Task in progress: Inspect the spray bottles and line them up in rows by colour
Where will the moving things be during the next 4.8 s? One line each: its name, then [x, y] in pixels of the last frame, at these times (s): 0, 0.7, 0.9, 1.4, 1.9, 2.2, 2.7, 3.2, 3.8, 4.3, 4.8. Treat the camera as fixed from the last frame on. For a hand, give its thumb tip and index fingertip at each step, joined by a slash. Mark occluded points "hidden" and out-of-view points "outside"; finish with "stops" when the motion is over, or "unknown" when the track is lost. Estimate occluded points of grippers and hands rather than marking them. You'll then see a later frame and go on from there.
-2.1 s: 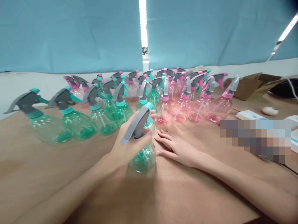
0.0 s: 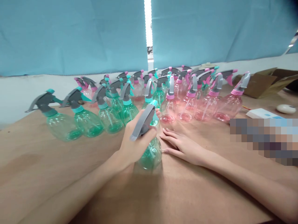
left hand: [153, 129]/[155, 122] [154, 129]/[158, 116] [154, 129]/[158, 115] [153, 131]/[157, 119] [154, 130]/[156, 120] [155, 130]/[156, 122] [154, 131]/[154, 127] [154, 130]/[154, 128] [155, 131]/[158, 123] [155, 130]/[156, 127] [153, 129]/[153, 129]

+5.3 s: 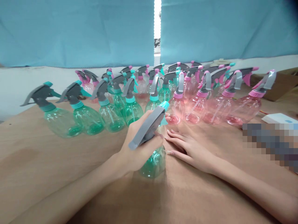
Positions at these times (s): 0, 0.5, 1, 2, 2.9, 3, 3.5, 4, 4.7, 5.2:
green spray bottle with grey trigger head: [151, 147] [152, 146] [152, 151] [92, 175] [9, 139] [20, 135] [31, 132] [29, 124] stops
green spray bottle with grey trigger head: [58, 115] [58, 115] [58, 115] [58, 115] [58, 115] [58, 115] [63, 124] [59, 128] [64, 189] [136, 159]
left hand: [162, 134]/[163, 130] [164, 134]/[169, 118] [162, 137]/[167, 126] [97, 172]/[93, 139] [3, 135]/[13, 133] [13, 131]/[22, 128] [24, 128]/[30, 124] outside [54, 178]/[62, 150] [145, 140]/[148, 128]
right hand: [170, 154]/[165, 138] [170, 154]/[164, 137] [169, 153]/[163, 139] [86, 216]/[94, 156] [34, 136]/[53, 114] [35, 136]/[54, 113] [38, 134]/[58, 117] [33, 140]/[56, 122] [49, 216]/[66, 174] [139, 186]/[140, 148]

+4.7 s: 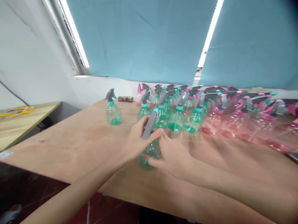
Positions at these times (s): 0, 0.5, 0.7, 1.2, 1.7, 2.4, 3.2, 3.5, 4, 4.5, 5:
green spray bottle with grey trigger head: [150, 144] [192, 141] [195, 137] [198, 134] [198, 132] [196, 132] stops
left hand: [162, 131]/[159, 121] [207, 127]/[209, 121] [207, 124]/[210, 119] [207, 123]/[211, 119] [207, 123]/[211, 119] [203, 124]/[209, 119] [206, 123]/[211, 115] [208, 123]/[211, 114] [207, 124]/[210, 117] [209, 127]/[211, 112] [204, 129]/[209, 113]
right hand: [146, 154]/[150, 137] [196, 157]/[193, 136] [205, 153]/[198, 138] [200, 148]/[192, 139] stops

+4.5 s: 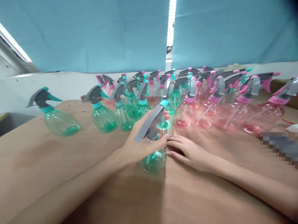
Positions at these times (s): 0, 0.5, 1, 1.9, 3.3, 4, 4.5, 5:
left hand: [167, 134]/[169, 111] [163, 135]/[168, 112] [162, 136]/[165, 121] [164, 136]/[167, 112] [164, 134]/[167, 112] [166, 134]/[167, 113] [164, 137]/[168, 123] [166, 138]/[171, 125]

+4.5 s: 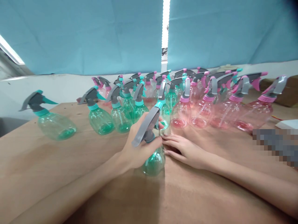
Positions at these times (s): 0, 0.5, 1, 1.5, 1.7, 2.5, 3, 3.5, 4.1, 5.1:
left hand: [160, 137]/[163, 123] [161, 138]/[166, 125] [164, 136]/[166, 115] [164, 135]/[165, 116] [164, 135]/[165, 116] [162, 135]/[166, 119] [162, 138]/[162, 129] [165, 137]/[167, 120] [166, 135]/[167, 116] [165, 136]/[168, 120]

